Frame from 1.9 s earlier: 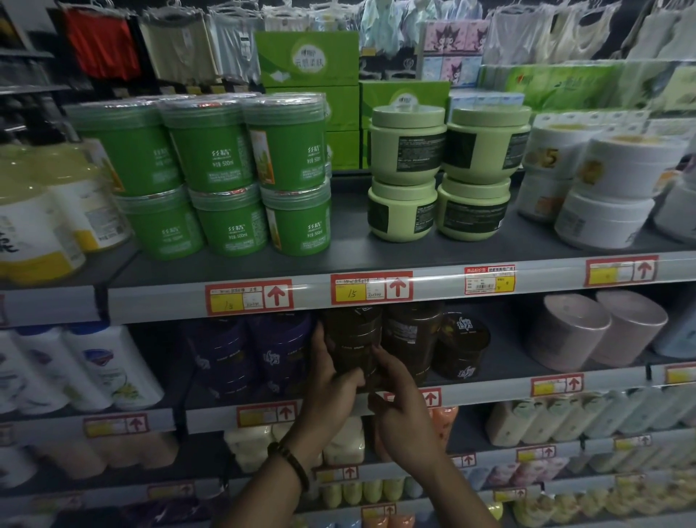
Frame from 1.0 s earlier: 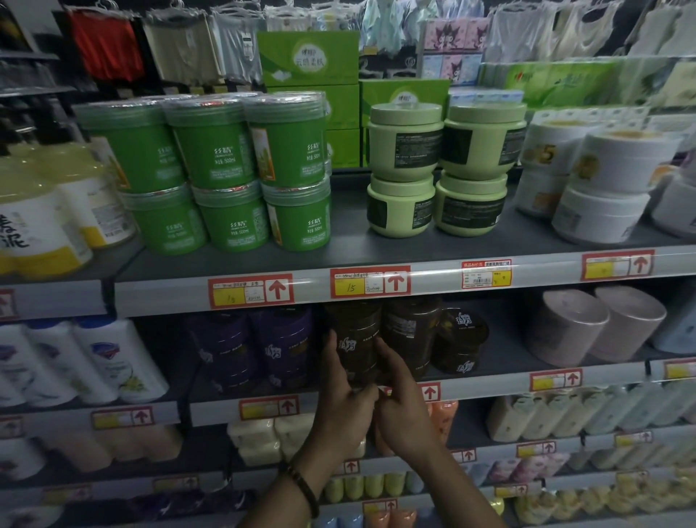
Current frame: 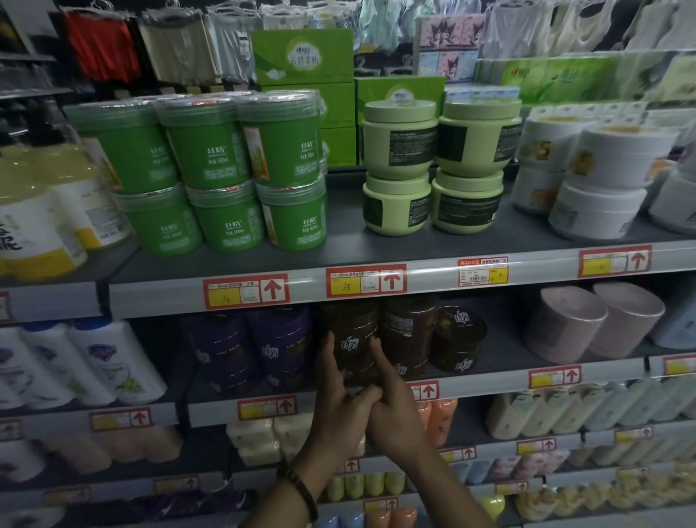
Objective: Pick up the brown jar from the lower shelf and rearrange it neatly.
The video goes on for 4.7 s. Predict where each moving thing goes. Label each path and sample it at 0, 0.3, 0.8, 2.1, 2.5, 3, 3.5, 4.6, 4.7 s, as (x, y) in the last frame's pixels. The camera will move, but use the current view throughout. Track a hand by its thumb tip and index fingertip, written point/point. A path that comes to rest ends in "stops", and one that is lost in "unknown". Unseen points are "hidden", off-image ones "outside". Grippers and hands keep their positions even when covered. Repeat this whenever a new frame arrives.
brown jar with white logo: (409, 321) (409, 321) (409, 321) (409, 321) (409, 321) (409, 321) (415, 319) (427, 319) (429, 321)
left hand: (371, 388)/(334, 330) (358, 381)/(330, 331) (360, 388)/(328, 332) (355, 394)/(332, 340) (369, 397)/(353, 360) (391, 395)/(381, 348) (426, 370)/(392, 320) (423, 356)/(399, 331) (417, 350)/(401, 334)
right hand: (365, 389)/(374, 335) (364, 399)/(373, 340) (366, 391)/(368, 340) (365, 401)/(366, 346) (382, 387)/(389, 360) (410, 342)/(438, 314) (404, 340)/(430, 306) (408, 346)/(435, 303) (413, 350)/(440, 306)

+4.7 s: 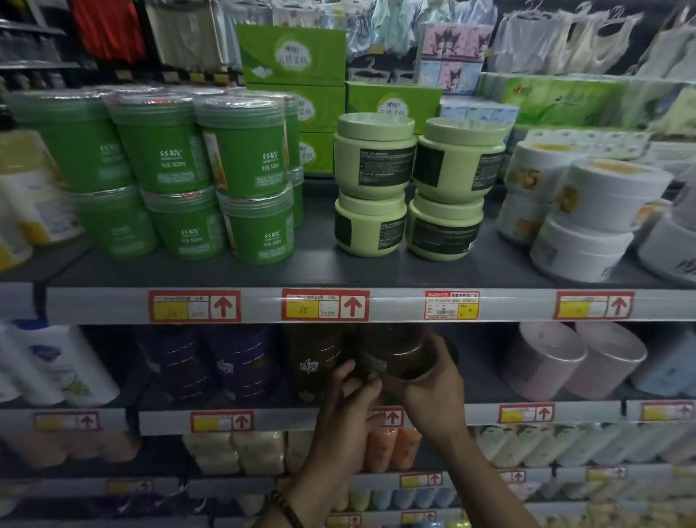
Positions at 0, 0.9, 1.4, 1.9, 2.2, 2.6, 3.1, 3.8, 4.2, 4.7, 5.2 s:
brown jar with white logo: (394, 351) (402, 359) (405, 361) (393, 356) (394, 353) (397, 350) (397, 345) (389, 342) (387, 344) (380, 346) (380, 346)
left hand: (377, 381)/(364, 360) (376, 352)/(390, 371) (367, 352)/(396, 374) (346, 351)/(379, 376) (369, 364)/(367, 353) (367, 362)/(373, 357) (367, 366)/(381, 372) (366, 385)/(362, 370) (369, 387)/(372, 366) (382, 393)/(349, 350) (367, 400)/(350, 349)
right hand: (373, 380)/(408, 335) (379, 396)/(423, 328) (392, 406)/(422, 334) (380, 390)/(419, 326) (376, 384)/(417, 323) (374, 376)/(416, 325) (372, 369)/(409, 324) (365, 355)/(396, 317) (366, 356)/(395, 320) (379, 368)/(402, 337) (360, 367)/(404, 331)

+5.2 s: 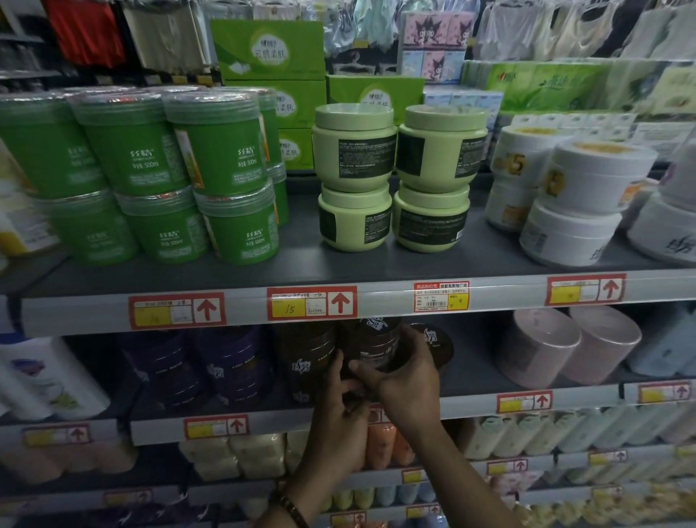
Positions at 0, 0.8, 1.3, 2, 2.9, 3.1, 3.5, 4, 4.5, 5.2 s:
left hand: (362, 397)/(342, 347) (367, 397)/(344, 351) (376, 401)/(345, 354) (381, 412)/(348, 357) (386, 409)/(351, 352) (388, 409)/(348, 350) (385, 417)/(349, 356) (378, 407)/(343, 349) (387, 414)/(353, 357) (378, 413)/(344, 353)
right hand: (352, 364)/(396, 325) (349, 360)/(393, 321) (362, 365)/(392, 323) (345, 355)/(394, 322) (347, 361)/(391, 315) (345, 357)/(401, 314) (340, 347)/(399, 316) (355, 355)/(383, 314) (366, 360)/(387, 312) (369, 361)/(388, 311)

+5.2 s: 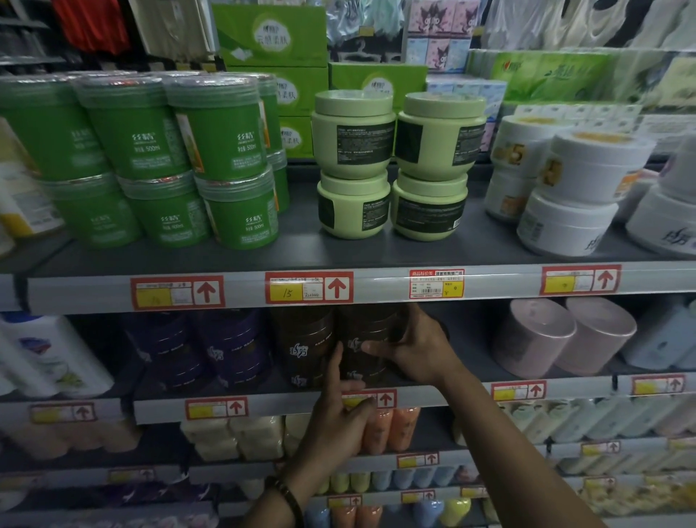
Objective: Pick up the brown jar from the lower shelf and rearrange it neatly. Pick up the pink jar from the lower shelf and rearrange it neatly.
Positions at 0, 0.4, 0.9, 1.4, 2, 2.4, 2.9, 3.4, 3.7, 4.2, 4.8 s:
brown jar with white logo: (428, 336) (428, 336) (428, 336) (428, 336) (429, 344) (437, 347) (441, 348) (433, 348) (428, 347) (418, 346) (418, 346)
left hand: (373, 397)/(341, 339) (337, 402)/(324, 376) (327, 384)/(286, 340) (324, 384)/(282, 342) (401, 424)/(389, 389) (456, 435)/(418, 367) (452, 422)/(413, 364) (443, 413)/(407, 360) (442, 412)/(409, 364) (460, 412)/(452, 371) (507, 384)/(487, 339)
right hand: (365, 347)/(386, 299) (388, 372)/(404, 344) (369, 398)/(386, 356) (370, 399)/(392, 356) (436, 384)/(444, 330) (450, 394)/(441, 336) (450, 400)/(442, 338) (446, 403)/(448, 343) (452, 397)/(453, 342) (490, 374)/(488, 361) (546, 366)/(553, 349)

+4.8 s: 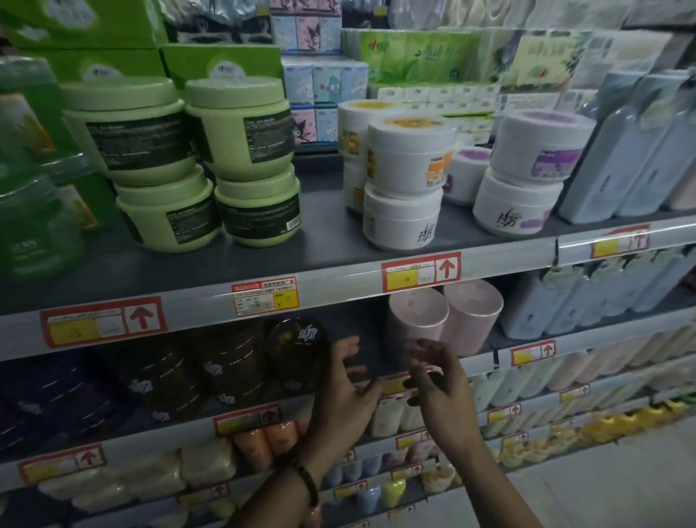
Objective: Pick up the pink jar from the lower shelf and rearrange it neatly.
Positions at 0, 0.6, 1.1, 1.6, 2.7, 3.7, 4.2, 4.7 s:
pink jar: (415, 324) (413, 320) (412, 320) (407, 320) (404, 331) (402, 331) (421, 326) (415, 326)
left hand: (380, 383)/(359, 339) (446, 343)/(395, 302) (457, 331)/(402, 297) (449, 332)/(396, 299) (414, 317)/(396, 318) (403, 337)/(386, 313) (457, 355)/(421, 286) (436, 355)/(395, 296)
right hand: (413, 360)/(414, 343) (452, 355)/(452, 344) (464, 365)/(462, 345) (460, 360)/(462, 346) (434, 335)/(423, 334) (426, 335)/(429, 320) (411, 342)/(443, 303) (404, 337)/(439, 293)

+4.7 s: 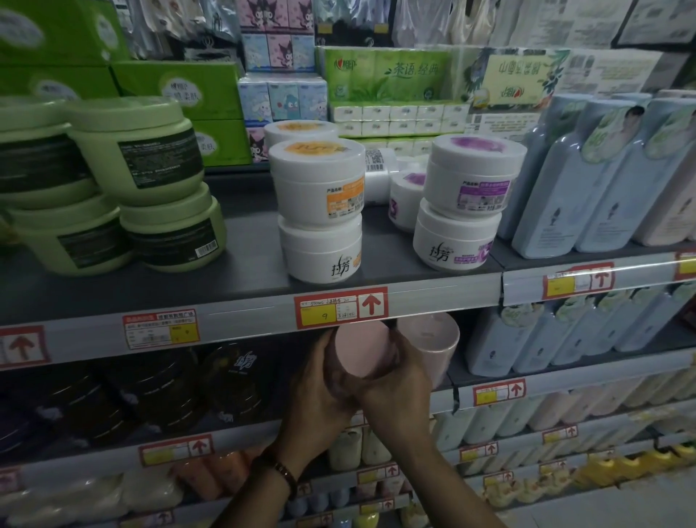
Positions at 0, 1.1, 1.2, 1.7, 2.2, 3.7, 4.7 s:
left hand: (374, 394)/(336, 327) (372, 387)/(330, 333) (373, 384)/(331, 334) (314, 335)/(335, 333) (310, 340)/(323, 332) (326, 344)/(354, 335) (336, 359)/(345, 334)
right hand: (332, 375)/(376, 327) (354, 400)/(381, 350) (356, 404)/(382, 354) (341, 422)/(371, 362) (339, 425)/(371, 361) (361, 425)/(381, 371) (372, 426)/(386, 370)

